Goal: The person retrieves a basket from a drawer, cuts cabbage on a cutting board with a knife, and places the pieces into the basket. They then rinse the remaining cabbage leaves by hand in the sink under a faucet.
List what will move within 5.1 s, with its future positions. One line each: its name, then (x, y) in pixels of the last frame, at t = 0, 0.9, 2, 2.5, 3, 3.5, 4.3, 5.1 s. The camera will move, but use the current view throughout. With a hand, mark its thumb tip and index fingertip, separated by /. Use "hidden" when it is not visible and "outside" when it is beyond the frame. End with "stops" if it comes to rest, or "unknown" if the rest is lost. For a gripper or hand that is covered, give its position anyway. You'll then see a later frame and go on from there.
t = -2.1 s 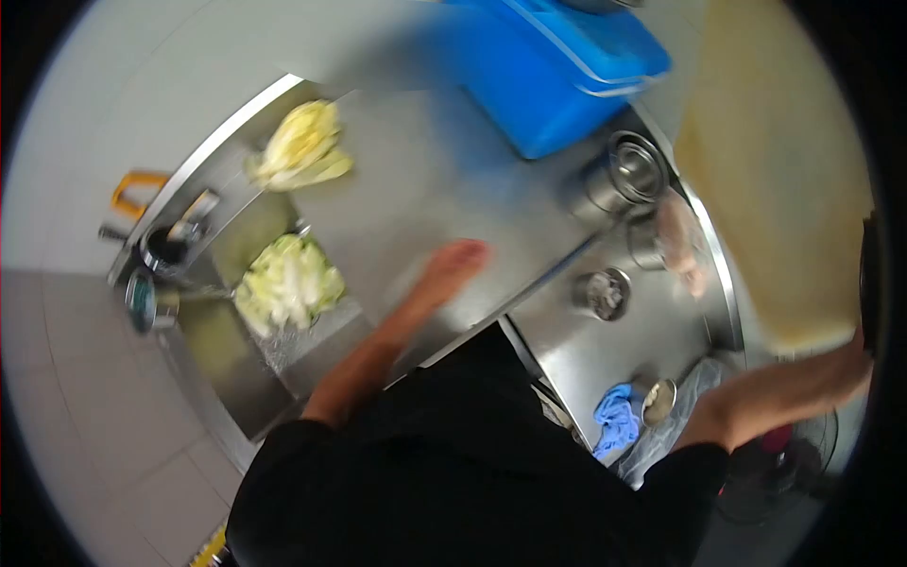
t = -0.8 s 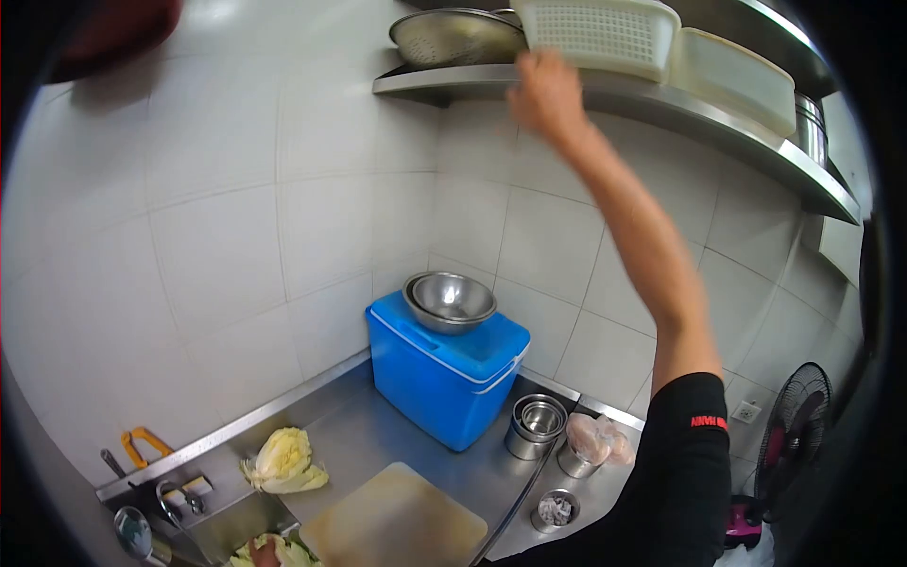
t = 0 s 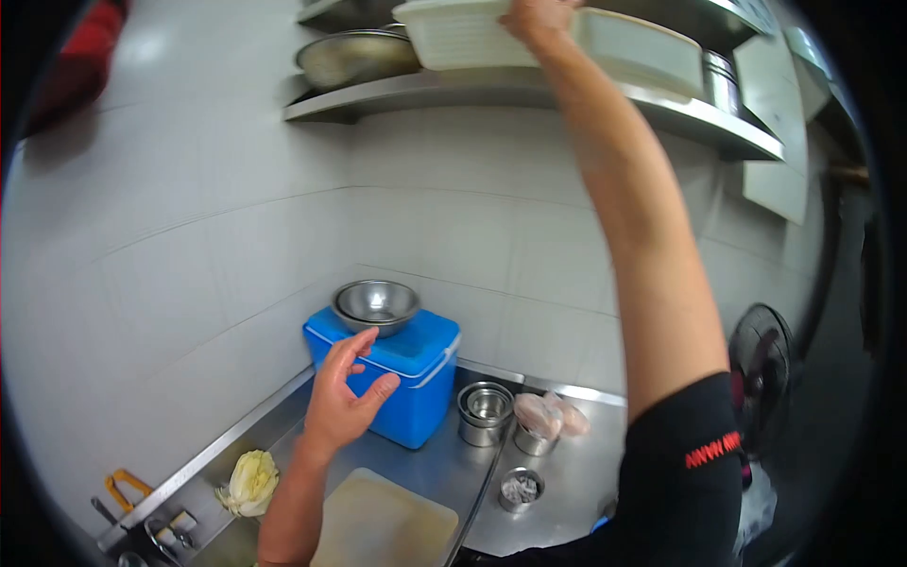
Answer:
left hand: (394, 381)/(371, 331) outside unknown

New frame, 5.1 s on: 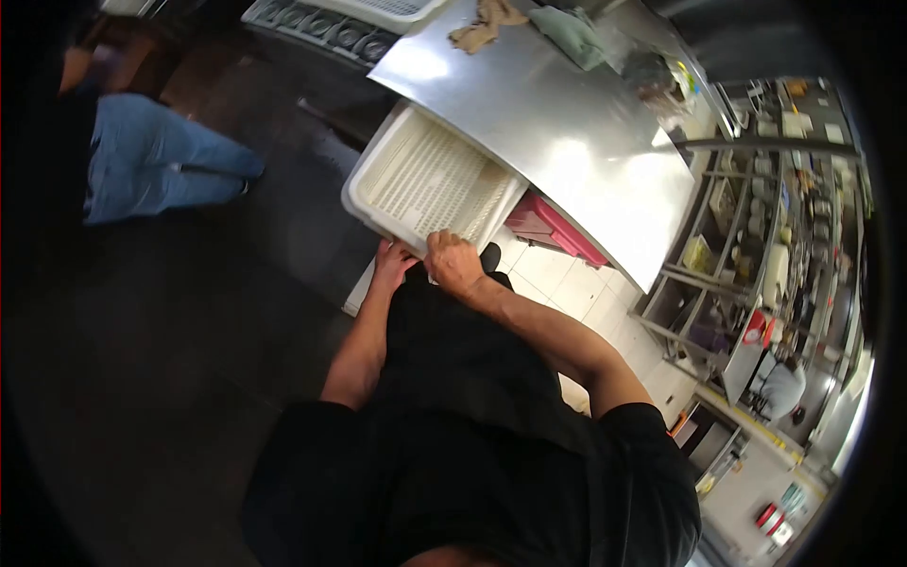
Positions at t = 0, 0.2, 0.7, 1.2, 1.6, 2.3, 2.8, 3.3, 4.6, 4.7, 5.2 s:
white perforated plastic basket: (432, 181) (426, 209) (675, 249) (650, 353) (681, 393) (702, 419) (705, 428) (711, 435) (698, 493) stops
stack of white plastic baskets: (397, 213) (411, 199) (449, 164) hidden hidden hidden hidden hidden hidden hidden hidden
left hand: (405, 234)/(403, 227) (396, 238)/(403, 235) (459, 159)/(461, 163) (543, 241)/(517, 243) (711, 381)/(699, 382) (728, 416)/(723, 411) (726, 425)/(721, 422) (729, 431)/(724, 430) (726, 447)/(725, 444) (727, 452)/(726, 450) (730, 452)/(730, 451)
right hand: (431, 251)/(438, 243) (423, 297)/(428, 284) (713, 380)/(709, 366) (675, 432)/(664, 427) (681, 435)/(682, 436) (750, 486)/(753, 488) (749, 493)/(751, 496) (725, 469)/(722, 470) (709, 492)/(703, 492) (710, 492)/(705, 491) (724, 455)/(723, 454)

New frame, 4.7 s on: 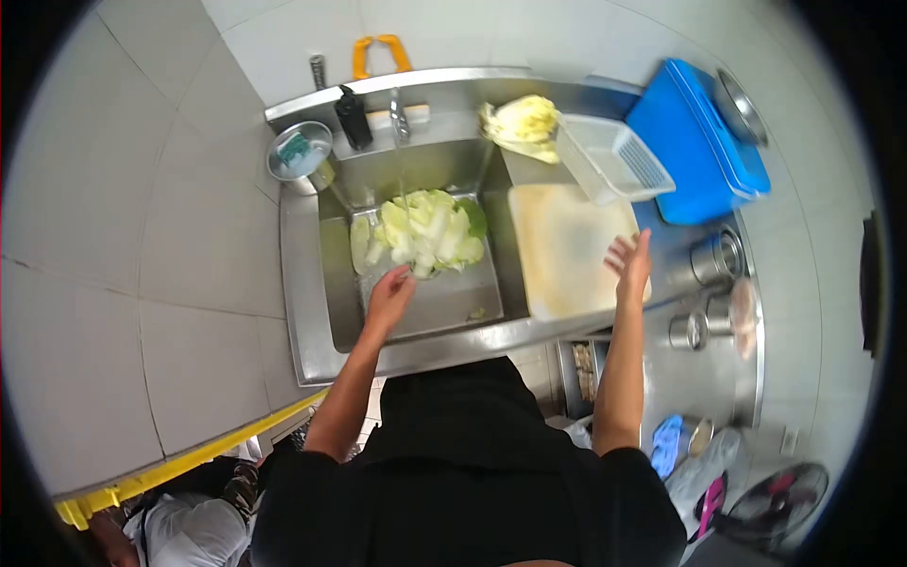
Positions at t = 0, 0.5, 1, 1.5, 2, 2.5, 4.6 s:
left hand: (413, 277)/(409, 266) (396, 208)/(389, 197) (445, 514)/(447, 517) (441, 553)/(442, 553) outside outside unknown
right hand: (642, 228)/(631, 232) (421, 173)/(415, 173) (445, 242)/(433, 237) (326, 511)/(312, 512) outside unknown

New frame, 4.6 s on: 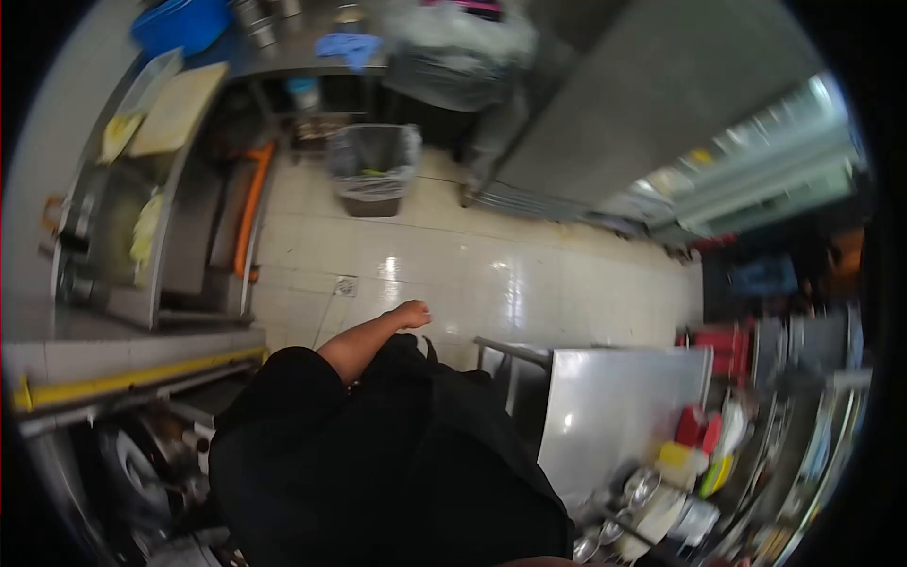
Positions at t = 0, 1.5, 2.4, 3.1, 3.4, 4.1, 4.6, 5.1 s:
orange-handled knife: hidden (190, 92) (189, 77) (211, 75) (201, 73) (185, 84) (176, 76) (173, 101)
napa cabbage head: (118, 136) (118, 136) (119, 152) (163, 117) (174, 112) (172, 118) (169, 117) (166, 128)

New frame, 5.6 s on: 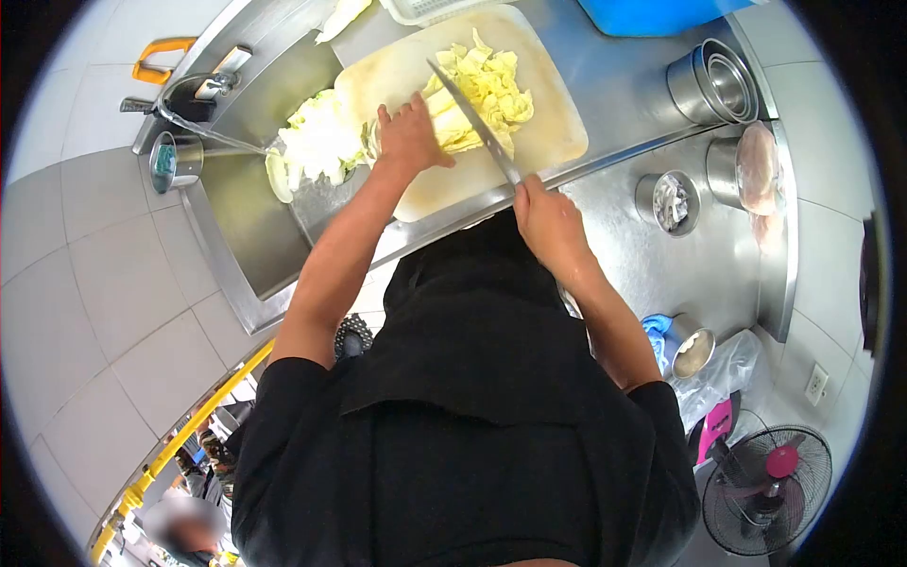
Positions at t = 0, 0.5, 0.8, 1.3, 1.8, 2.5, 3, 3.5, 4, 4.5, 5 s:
orange-handled knife: (483, 132) (454, 119) (455, 127) (421, 117) (406, 135) (388, 130) (345, 149) (332, 162) (341, 132) (482, 287) (578, 345)
napa cabbage head: (418, 130) (415, 133) (414, 132) (404, 136) (402, 137) (391, 140) (392, 137) (391, 137) (358, 151) (449, 283) hidden
left hand: (448, 163)/(414, 99) (443, 157)/(414, 100) (423, 162)/(395, 103) (420, 156)/(404, 121) (407, 159)/(390, 125) (408, 161)/(388, 121) (397, 152)/(374, 129) (397, 154)/(371, 126) (363, 167)/(352, 136) (452, 295)/(460, 271) (485, 295)/(476, 256)
right hand: (523, 186)/(530, 190) (482, 154)/(487, 158) (501, 172)/(509, 177) (460, 170)/(463, 168) (481, 178)/(490, 181) (448, 167)/(453, 166) (457, 182)/(467, 179) (455, 197)/(461, 199) (433, 168)/(444, 169) (522, 237)/(536, 242) (576, 298)/(589, 286)

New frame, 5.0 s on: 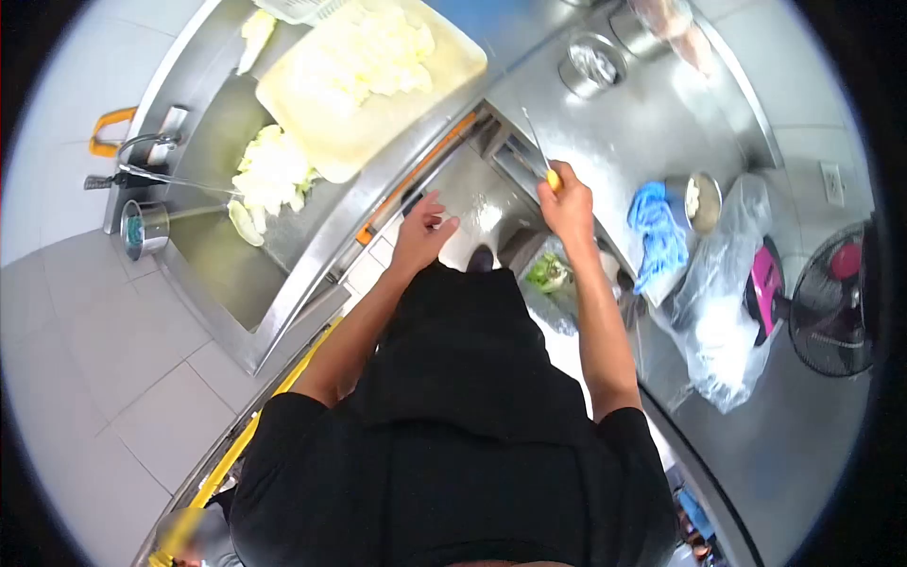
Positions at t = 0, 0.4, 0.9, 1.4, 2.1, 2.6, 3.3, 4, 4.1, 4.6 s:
orange-handled knife: (541, 153) (434, 1) outside outside outside outside outside outside outside (360, 37)
large cabbage leaf: (255, 38) (255, 38) (255, 38) (255, 38) (255, 38) (255, 38) (248, 38) (352, 74) (346, 68) (353, 83)
pile of chopped cabbage: (366, 54) (366, 54) (363, 64) outside outside stops
small handful of cabbage scraps: hidden hidden hidden (340, 35) (331, 43) (253, 112) hidden hidden hidden hidden
left hand: (456, 219)/(433, 190) (349, 120)/(283, 97) (358, 65)/(338, 40) outside (319, 71)/(304, 56) (258, 128)/(266, 114) (254, 56)/(245, 55) (327, 94)/(316, 76) (330, 76)/(318, 54) (313, 72)/(311, 53)
right hand: (545, 175)/(553, 160) (478, 38)/(490, 31) (351, 39)/(351, 32) outside (349, 63)/(342, 38) (245, 117)/(244, 106) outside (473, 43)/(488, 28) (476, 39)/(490, 26) (438, 100)/(446, 94)

